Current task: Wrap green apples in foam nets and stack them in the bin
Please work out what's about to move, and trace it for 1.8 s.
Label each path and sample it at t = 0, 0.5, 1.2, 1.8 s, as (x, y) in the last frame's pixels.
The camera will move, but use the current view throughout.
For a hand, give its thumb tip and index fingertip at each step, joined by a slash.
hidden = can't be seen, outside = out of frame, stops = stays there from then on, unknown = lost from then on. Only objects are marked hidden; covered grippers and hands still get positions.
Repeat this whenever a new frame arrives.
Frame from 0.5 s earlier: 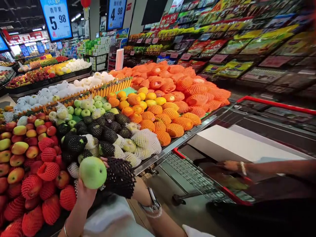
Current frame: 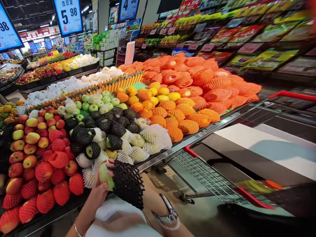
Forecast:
green apple: (108, 176) (98, 179) (96, 176) (87, 168)
black foam net: hidden hidden (98, 177) (89, 168)
left hand: (105, 180)/(106, 163) (94, 179)/(92, 167) (87, 173)/(90, 166) (76, 163)/(82, 158)

